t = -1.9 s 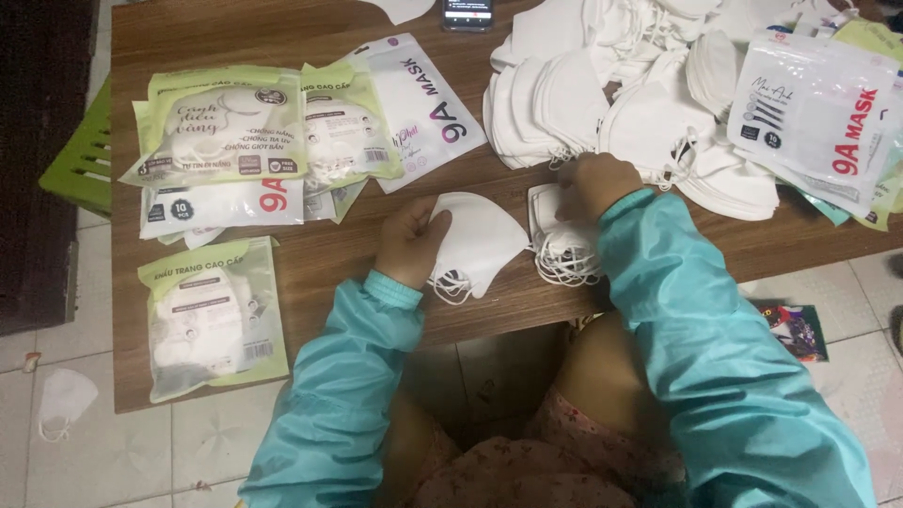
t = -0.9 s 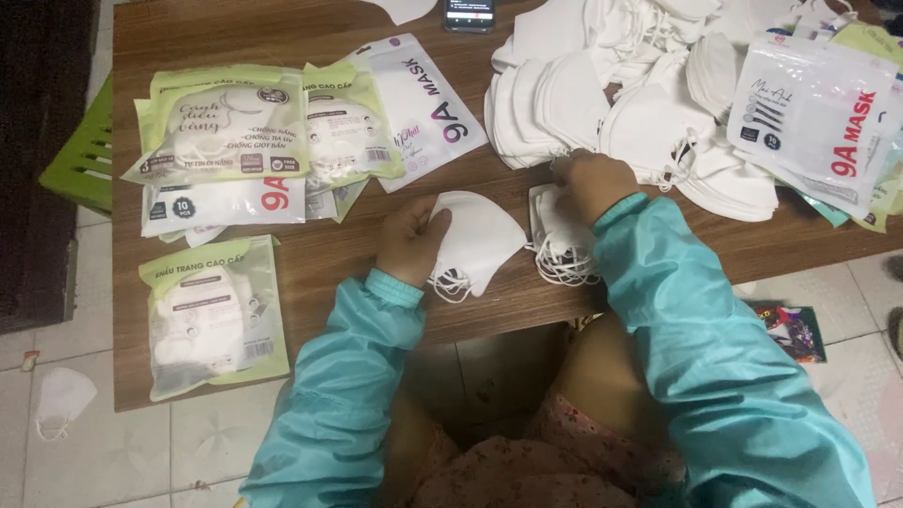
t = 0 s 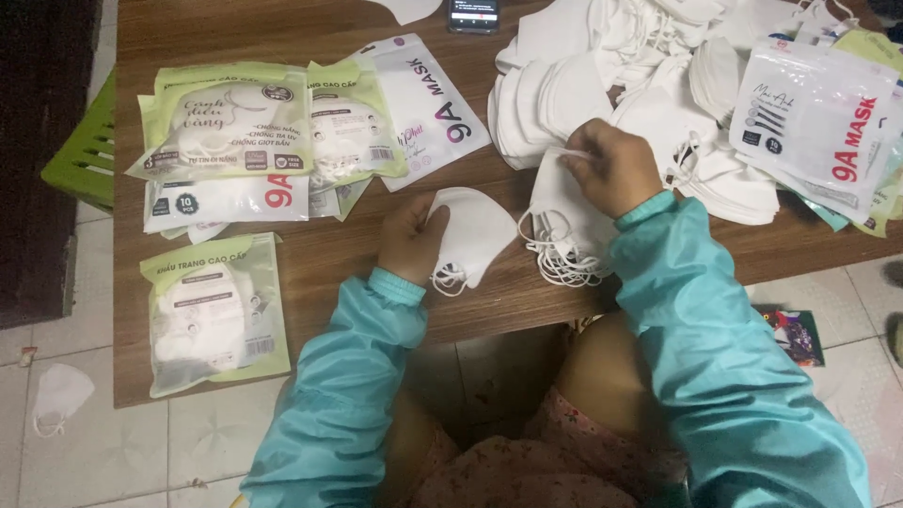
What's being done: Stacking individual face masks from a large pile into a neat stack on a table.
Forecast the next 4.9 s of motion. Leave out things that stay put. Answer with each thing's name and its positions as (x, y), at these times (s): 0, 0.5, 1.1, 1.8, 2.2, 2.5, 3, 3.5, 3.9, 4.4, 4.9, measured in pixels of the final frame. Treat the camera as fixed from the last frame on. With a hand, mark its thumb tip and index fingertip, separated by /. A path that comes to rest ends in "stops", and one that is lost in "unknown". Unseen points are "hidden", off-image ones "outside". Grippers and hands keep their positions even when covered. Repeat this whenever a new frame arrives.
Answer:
white folded face mask: (567, 198) (497, 250) (495, 253) (489, 241) hidden hidden hidden hidden hidden hidden hidden
white folded face mask: hidden hidden hidden hidden (569, 215) (573, 209) (504, 248) hidden hidden hidden hidden
left hand: (443, 209)/(448, 199) (468, 215)/(473, 208) (472, 222)/(469, 207) (469, 234)/(478, 223) (463, 230)/(472, 218) (464, 227)/(465, 218) (477, 223)/(471, 223) (452, 215)/(458, 218) stops
right hand: (572, 162)/(575, 149) (494, 219)/(494, 205) (480, 223)/(485, 207) (519, 213)/(513, 196) (568, 213)/(571, 173) (581, 179)/(579, 169) (506, 220)/(505, 207) (567, 216)/(565, 171) (577, 213)/(569, 185) (578, 213)/(571, 186) (583, 188)/(573, 170)

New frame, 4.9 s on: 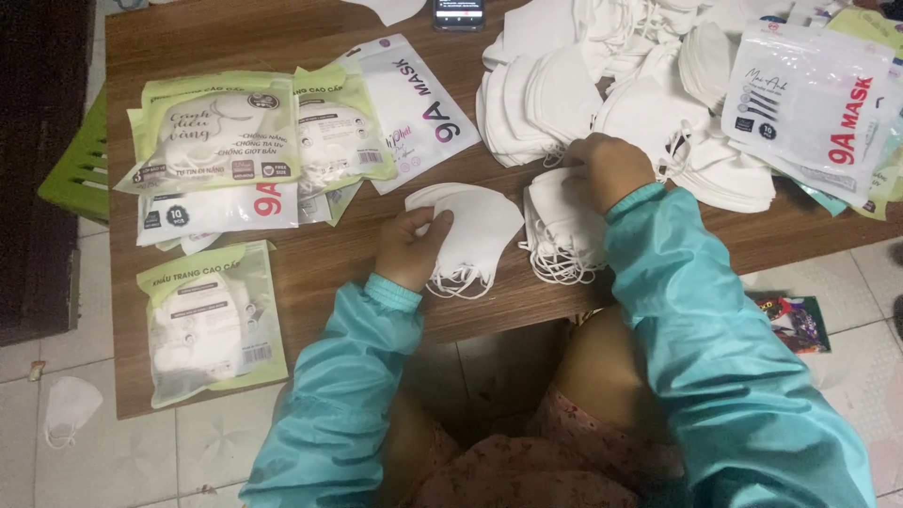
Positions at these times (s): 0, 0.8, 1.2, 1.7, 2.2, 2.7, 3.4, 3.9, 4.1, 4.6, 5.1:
white folded face mask: (566, 207) (565, 201) (558, 207) (557, 210) (531, 223) (502, 239) (488, 233) hidden hidden hidden hidden
white folded face mask: hidden hidden hidden hidden hidden hidden hidden (559, 212) (561, 209) (553, 198) (509, 232)
left hand: (445, 215)/(450, 218) (433, 211)/(439, 213) (436, 211)/(441, 216) (436, 212)/(442, 217) (437, 209)/(443, 215) (451, 211)/(456, 214) (448, 213)/(453, 215) (441, 211)/(445, 212) (442, 211)/(445, 213) (430, 205)/(429, 206) (450, 211)/(448, 214)
right hand: (575, 182)/(565, 164) (568, 164)/(568, 156) (558, 204)/(566, 179) (561, 196)/(563, 177) (529, 195)/(530, 181) (498, 212)/(502, 201) (498, 205)/(497, 196) (561, 209)/(561, 169) (565, 199)/(562, 169) (555, 165)/(555, 153) (507, 200)/(508, 191)

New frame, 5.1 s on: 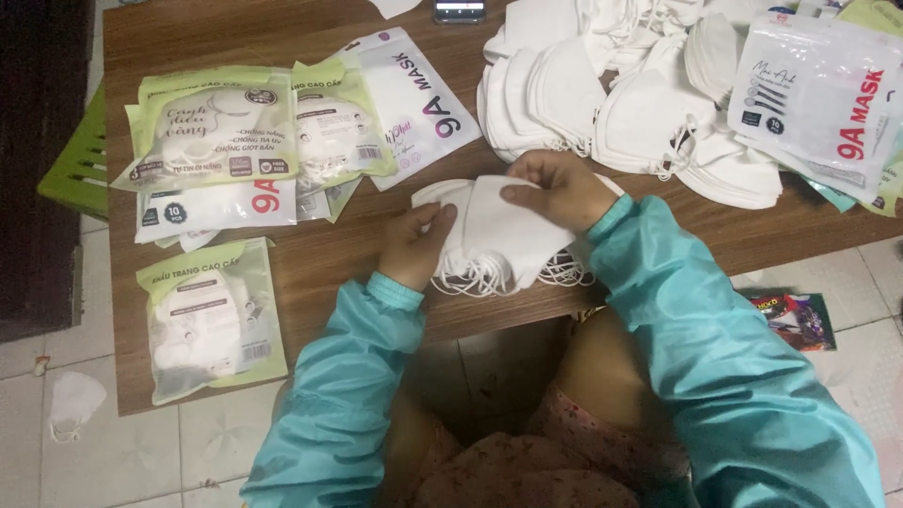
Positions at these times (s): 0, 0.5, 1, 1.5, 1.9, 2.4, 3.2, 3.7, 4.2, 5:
stack of white face masks: (457, 229) (465, 234) (479, 235) stops
white folded face mask: (511, 229) (500, 245) (493, 239) hidden hidden hidden hidden hidden hidden hidden
right hand: (508, 196)/(509, 187) (487, 214)/(486, 203) (501, 197)/(503, 188) (555, 208)/(551, 170) (555, 213)/(558, 160) (552, 209)/(560, 169) (553, 207)/(559, 166) (561, 200)/(560, 187) (546, 204)/(547, 179) (539, 206)/(519, 177)

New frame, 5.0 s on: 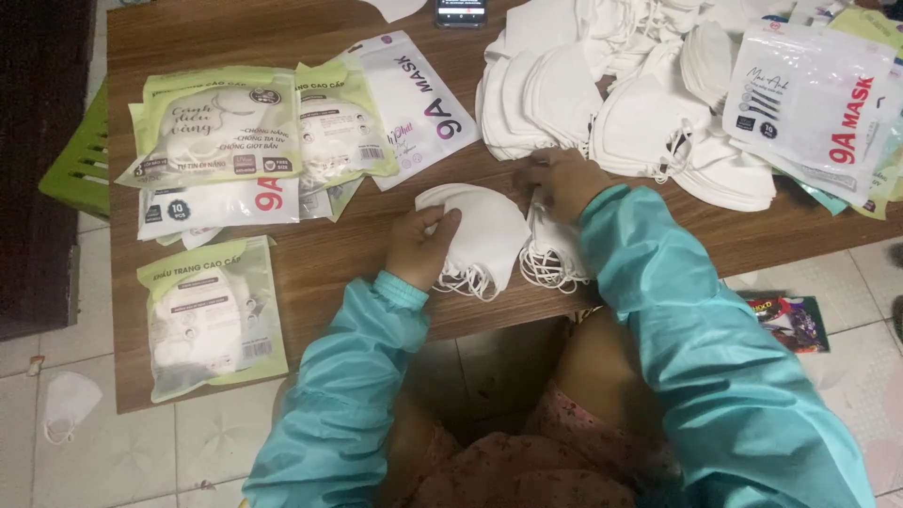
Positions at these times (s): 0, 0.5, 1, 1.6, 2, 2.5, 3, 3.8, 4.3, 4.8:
white folded face mask: (557, 226) (557, 226) (568, 217) (563, 212) (554, 198) (544, 245) (509, 246) hidden hidden hidden
right hand: (541, 206)/(521, 177) (547, 201)/(542, 175) (566, 200)/(578, 167) (577, 193)/(576, 184) (557, 168)/(556, 165) (539, 217)/(527, 197) (496, 220)/(492, 213) (551, 200)/(568, 174) (568, 197)/(564, 184) (565, 198)/(562, 180)

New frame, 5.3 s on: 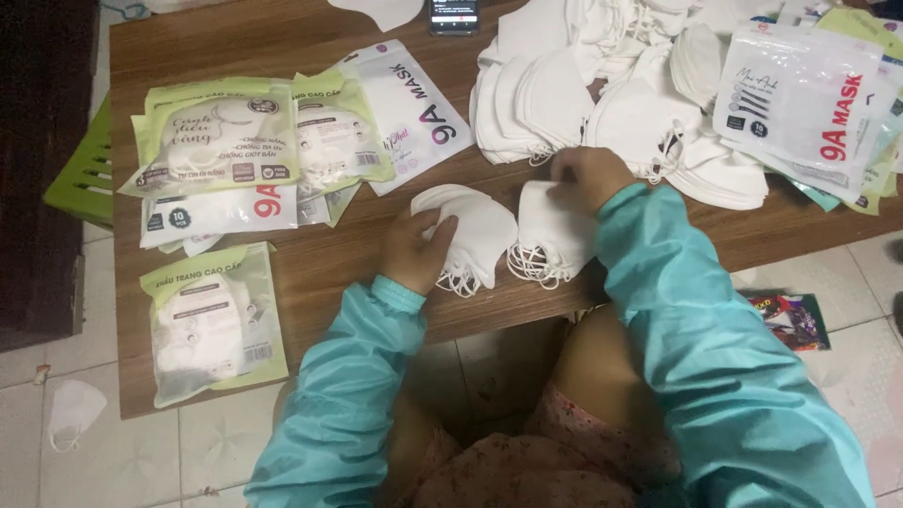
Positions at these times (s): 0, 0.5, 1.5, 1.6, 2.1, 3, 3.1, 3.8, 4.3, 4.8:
stack of white face masks: (473, 231) (457, 232) (478, 236) (478, 236) (478, 237) (445, 206) (445, 207) (442, 227) (465, 235) (465, 234)
white folded face mask: (553, 219) (513, 235) (486, 239) hidden hidden hidden hidden hidden hidden hidden
white folded face mask: hidden hidden (558, 230) (558, 230) (557, 220) (557, 212) (552, 201) (503, 253) hidden hidden
left hand: (452, 218)/(447, 214) (451, 218)/(451, 217) (453, 216)/(453, 217) (453, 217)/(454, 217) (452, 217)/(450, 218) (411, 198)/(416, 194) (406, 197)/(410, 192) (469, 219)/(464, 212) (441, 208)/(445, 209) (442, 212)/(446, 212)
right hand: (556, 193)/(558, 184) (508, 204)/(506, 190) (526, 198)/(526, 181) (549, 201)/(548, 179) (553, 193)/(553, 179) (556, 170)/(551, 159) (553, 163)/(550, 151) (487, 218)/(483, 206) (558, 201)/(558, 181) (555, 200)/(553, 190)

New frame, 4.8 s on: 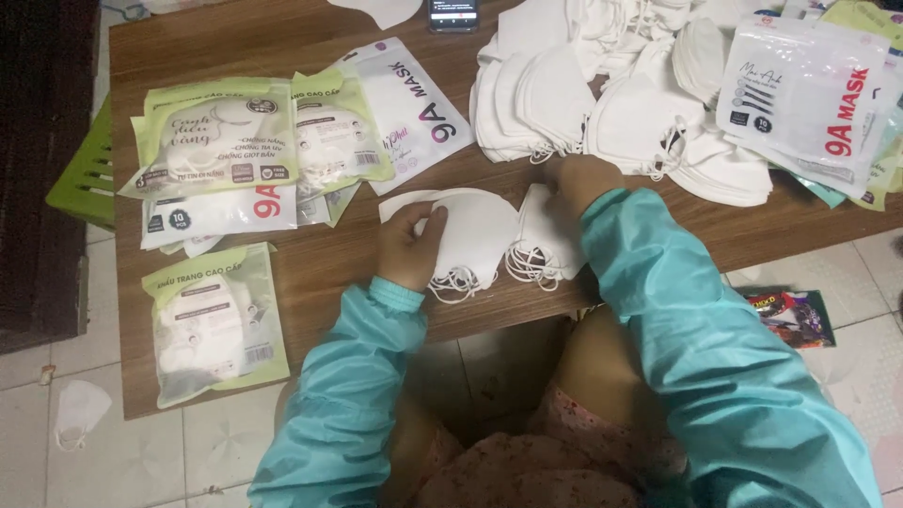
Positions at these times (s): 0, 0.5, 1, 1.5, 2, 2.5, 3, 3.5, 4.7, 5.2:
stack of white face masks: (463, 233) (463, 233) (459, 233) (455, 234) (441, 231) (466, 240) (453, 235) (452, 230) (463, 236) (465, 233)
white folded face mask: (550, 224) (552, 217) (549, 184) (562, 227) (502, 249) (480, 240) hidden hidden hidden hidden
white folded face mask: hidden hidden hidden hidden hidden (550, 233) (550, 233) (545, 208) (481, 230) (473, 230)
left hand: (439, 210)/(443, 211) (438, 211)/(444, 211) (435, 210)/(437, 212) (429, 209)/(434, 209) (448, 214)/(458, 215) (448, 214)/(452, 214) (421, 208)/(426, 207) (420, 199)/(422, 199) (450, 210)/(451, 200) (445, 205)/(431, 173)
right hand: (554, 199)/(551, 189) (562, 183)/(560, 166) (563, 145)/(564, 140) (533, 177)/(532, 174) (490, 204)/(487, 194) (509, 186)/(509, 182) (548, 203)/(555, 180) (540, 177)/(544, 163) (514, 185)/(514, 182) (552, 204)/(560, 184)

